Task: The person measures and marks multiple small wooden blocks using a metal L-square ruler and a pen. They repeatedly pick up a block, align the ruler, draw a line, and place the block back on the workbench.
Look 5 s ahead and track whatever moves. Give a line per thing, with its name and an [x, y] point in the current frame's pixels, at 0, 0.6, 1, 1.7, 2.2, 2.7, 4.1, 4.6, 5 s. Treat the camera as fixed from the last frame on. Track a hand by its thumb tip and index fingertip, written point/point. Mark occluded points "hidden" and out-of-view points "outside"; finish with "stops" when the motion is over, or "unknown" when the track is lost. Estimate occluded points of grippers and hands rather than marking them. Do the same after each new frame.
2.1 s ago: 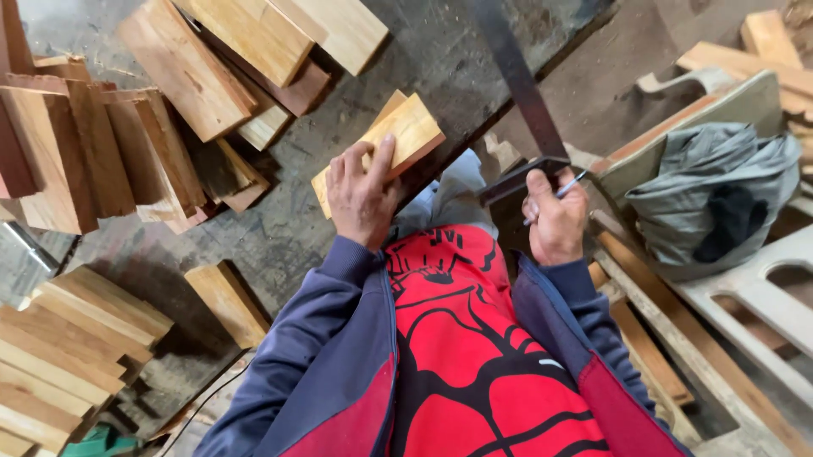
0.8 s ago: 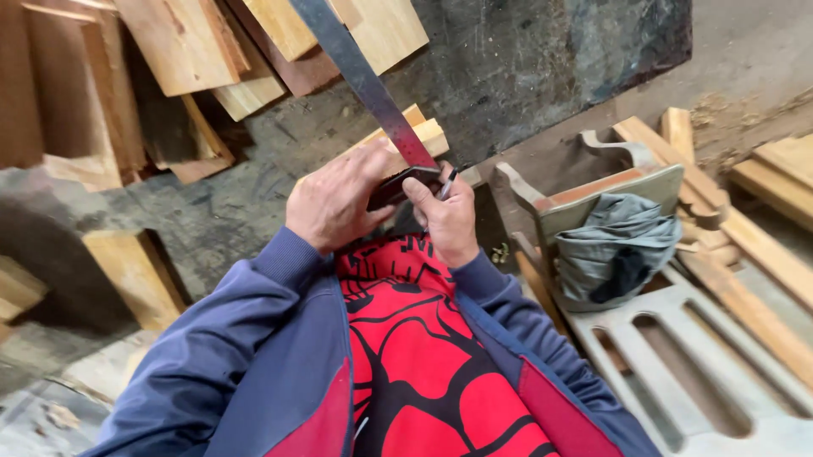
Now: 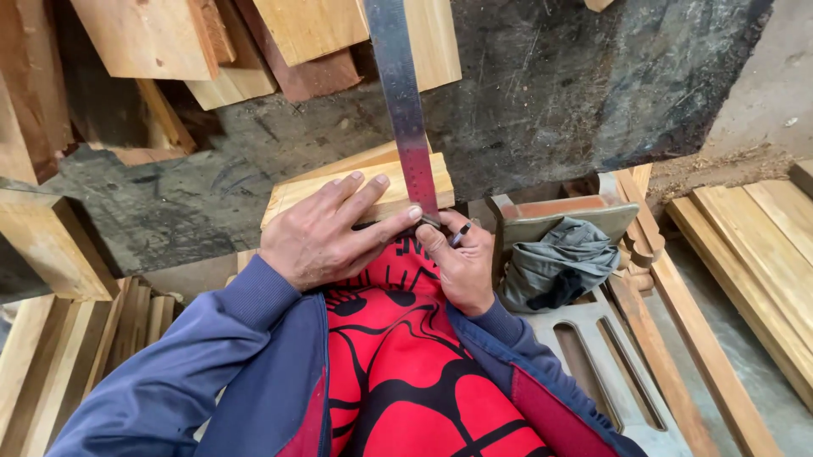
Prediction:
metal L-square ruler: [408, 127] [408, 128] [408, 130] [411, 130] [413, 138] [616, 220] [421, 176] [422, 185] [424, 190]
ballpoint pen: [457, 236] [457, 236] [456, 236] [470, 235] [470, 257] [585, 298] [445, 235] [447, 242] [448, 246]
small wooden block: [361, 194] [362, 190] [362, 190] [360, 195] [364, 198] [385, 199] [398, 210] stops
left hand: [392, 232]/[413, 214] [397, 231]/[416, 210] [396, 229]/[416, 211] [389, 234]/[417, 210] [395, 236]/[420, 215] [358, 200]/[365, 172] [407, 247]/[423, 215] stops
right hand: [418, 222]/[415, 216] [422, 222]/[418, 222] [422, 221]/[418, 226] [461, 238]/[459, 226] [451, 235]/[443, 220] [578, 273]/[568, 268] [424, 226]/[418, 212] [431, 234]/[419, 223] [433, 239]/[418, 229]

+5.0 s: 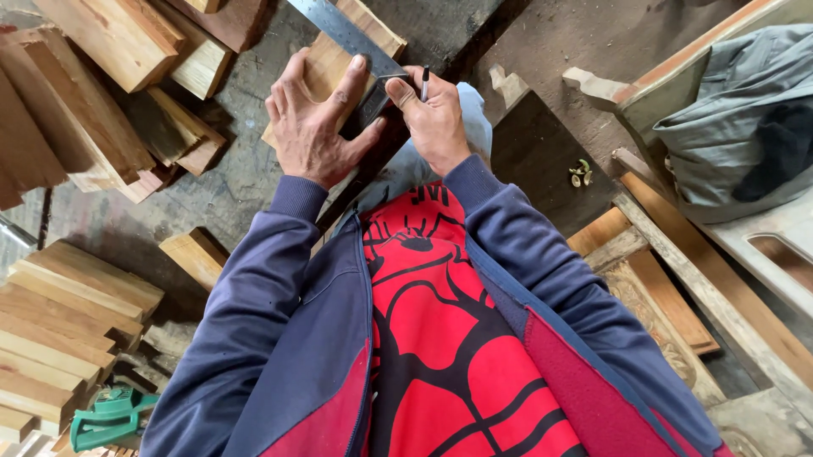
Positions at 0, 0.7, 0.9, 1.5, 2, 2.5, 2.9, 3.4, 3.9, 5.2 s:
metal L-square ruler: [343, 32] [345, 34] [344, 30] [316, 27] [311, 15] [317, 18] [316, 17] [318, 23] outside [326, 37]
ballpoint pen: [424, 89] [425, 89] [424, 85] [399, 42] [358, 42] [394, 56] [390, 51] [403, 79] outside [408, 56]
small wooden block: [333, 72] [336, 76] [335, 72] [306, 94] [307, 95] [306, 94] [306, 92] [302, 92] [249, 71] [278, 66]
left hand: [384, 118]/[359, 62] [380, 116]/[361, 62] [382, 115]/[360, 62] [362, 122]/[339, 62] [367, 115]/[337, 61] [364, 115]/[337, 56] [364, 115]/[336, 57] [363, 116]/[334, 54] [287, 63]/[214, 71] [240, 36]/[242, 31]
right hand: [388, 80]/[387, 91] [386, 82]/[384, 83] [386, 79]/[384, 83] [378, 40]/[370, 21] [336, 37]/[329, 32] [378, 57]/[369, 51] [373, 51]/[364, 48] [381, 73]/[395, 107] outside [390, 71]/[404, 77]

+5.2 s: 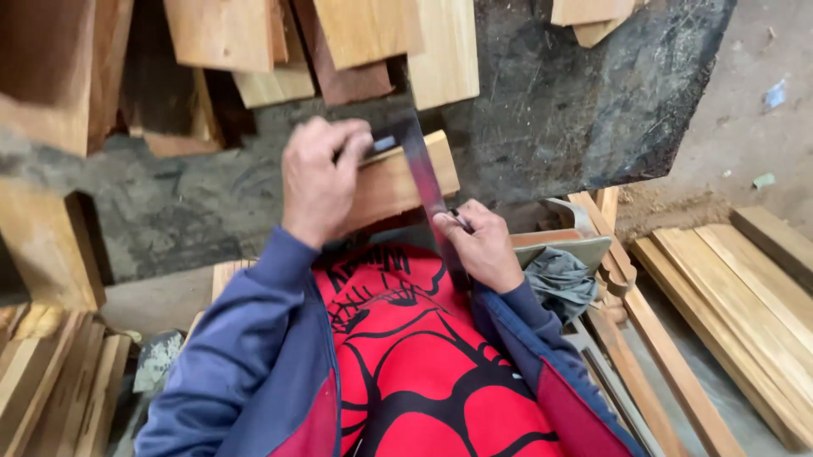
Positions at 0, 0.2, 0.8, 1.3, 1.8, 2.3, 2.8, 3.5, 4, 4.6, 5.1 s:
metal L-square ruler: [424, 178] [432, 190] [437, 180] [439, 178] [437, 181] [439, 177] [443, 179] [445, 183] [446, 189] [617, 100] [629, 97]
ballpoint pen: [461, 221] [483, 201] [488, 196] [488, 196] [487, 198] [520, 192] [484, 200] [498, 234] [472, 239] [614, 155] [621, 158]
small wooden block: [385, 184] [385, 163] [395, 133] [403, 131] [402, 135] [405, 146] [416, 152] [428, 161] [433, 191] [510, 115] outside
left hand: [369, 138]/[368, 130] [382, 147]/[382, 136] [383, 140]/[387, 125] [385, 140]/[389, 126] [385, 142]/[388, 128] [387, 144]/[386, 131] [390, 146]/[390, 132] [392, 148]/[392, 133] [402, 164]/[388, 131] [466, 140]/[446, 115] outside
right hand: [442, 219]/[447, 229] [453, 191]/[456, 193] [451, 186]/[459, 179] [451, 186]/[459, 178] [448, 187]/[458, 180] [539, 165]/[496, 171] [467, 185]/[467, 182] [477, 212]/[478, 214] [463, 223]/[449, 236] [606, 148]/[625, 165] [618, 135]/[637, 157]

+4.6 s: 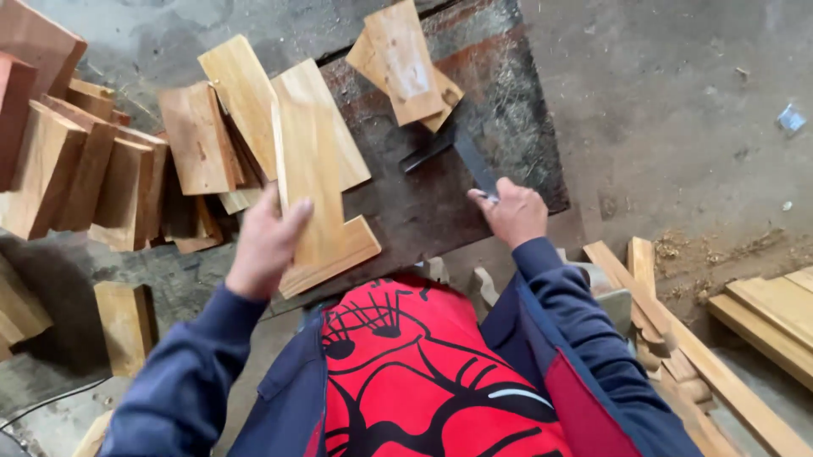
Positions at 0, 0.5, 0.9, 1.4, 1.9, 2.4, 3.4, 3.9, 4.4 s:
metal L-square ruler: [471, 160] [479, 156] [470, 156] [477, 155] [477, 231] [460, 268] [364, 250] stops
ballpoint pen: [489, 198] [492, 199] [482, 199] [489, 199] [481, 287] [452, 281] [400, 269] stops
small wooden block: [309, 178] outside outside hidden hidden hidden hidden hidden hidden
small orange-toned wooden block: [330, 258] [330, 258] [330, 258] [327, 252] [341, 276] [350, 270] stops
left hand: [314, 200]/[309, 189] outside outside [319, 280]/[269, 232] [299, 291]/[284, 277] [314, 302]/[303, 267] [322, 235]/[326, 226] [321, 228]/[326, 221] [321, 228]/[326, 223]
right hand: [476, 193]/[505, 204] [480, 183]/[510, 196] [475, 185]/[500, 194] [469, 191]/[503, 199] [453, 264]/[472, 284] [442, 296]/[451, 321] [386, 257]/[390, 280] [390, 254]/[389, 272] [392, 255]/[388, 271]

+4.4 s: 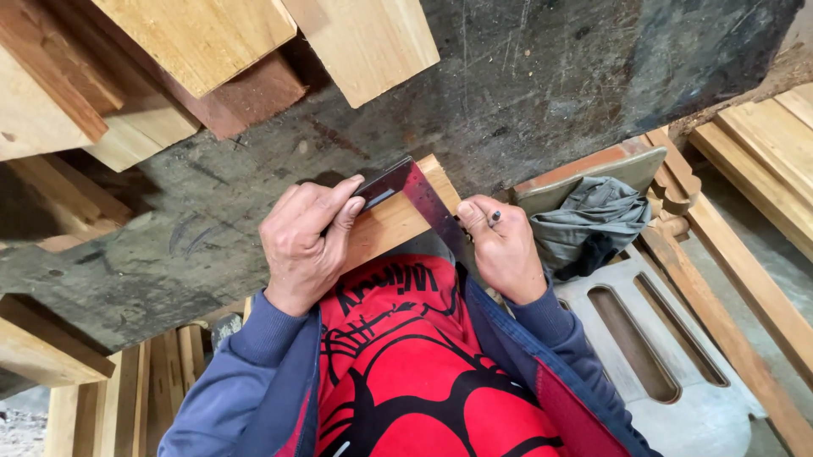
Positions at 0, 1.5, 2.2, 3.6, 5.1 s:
metal L-square ruler: [432, 206] [436, 214] [441, 230] [366, 146] [377, 136]
ballpoint pen: [492, 221] [482, 243] [554, 316] [450, 241] [469, 248]
small orange-toned wooden block: [384, 218] [389, 223] [392, 227] [340, 239] [344, 228]
left hand: [357, 195]/[362, 181] [363, 198]/[362, 182] [361, 206]/[358, 190] [402, 285]/[415, 250] [404, 268]/[414, 242]
right hand: [467, 202]/[461, 227] [465, 238]/[466, 234] [524, 270]/[505, 281] [415, 241]/[414, 226] [424, 242]/[421, 232]

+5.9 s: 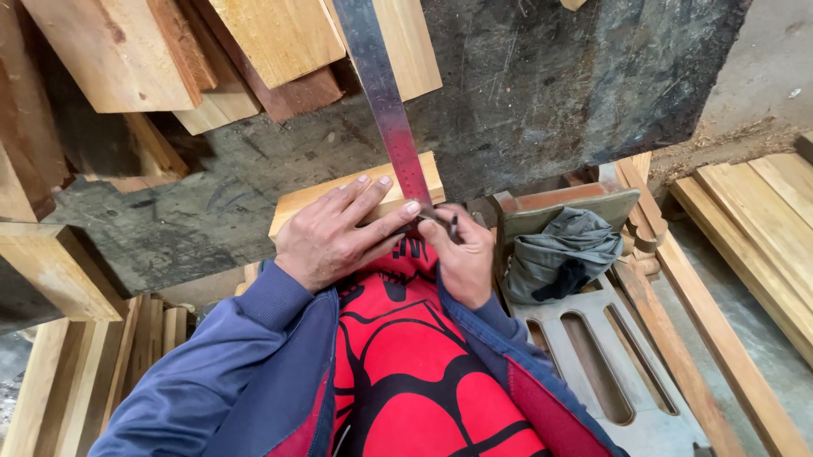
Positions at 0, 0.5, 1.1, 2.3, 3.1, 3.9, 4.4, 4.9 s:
metal L-square ruler: [395, 133] [396, 131] [397, 138] [632, 250] [437, 153] [440, 179] [451, 200] [451, 202]
ballpoint pen: [453, 230] [485, 239] [510, 279] [592, 330] [483, 228] [477, 237] stops
small orange-toned wooden block: [358, 198] [359, 197] [359, 202] [414, 211] [432, 192] [433, 226] [416, 217] [415, 214]
left hand: [401, 230]/[411, 211] [399, 231]/[411, 209] [400, 233]/[412, 213] [396, 209]/[394, 212] [408, 226]/[421, 169] [424, 267]/[430, 209] [422, 239]/[454, 228] [424, 236]/[453, 221]
right hand: [427, 219]/[426, 209] [456, 226]/[468, 211] [474, 236]/[464, 247] [588, 300]/[587, 296] [460, 221]/[459, 211] [444, 234]/[438, 227] [448, 239]/[442, 232] [450, 238]/[443, 230]

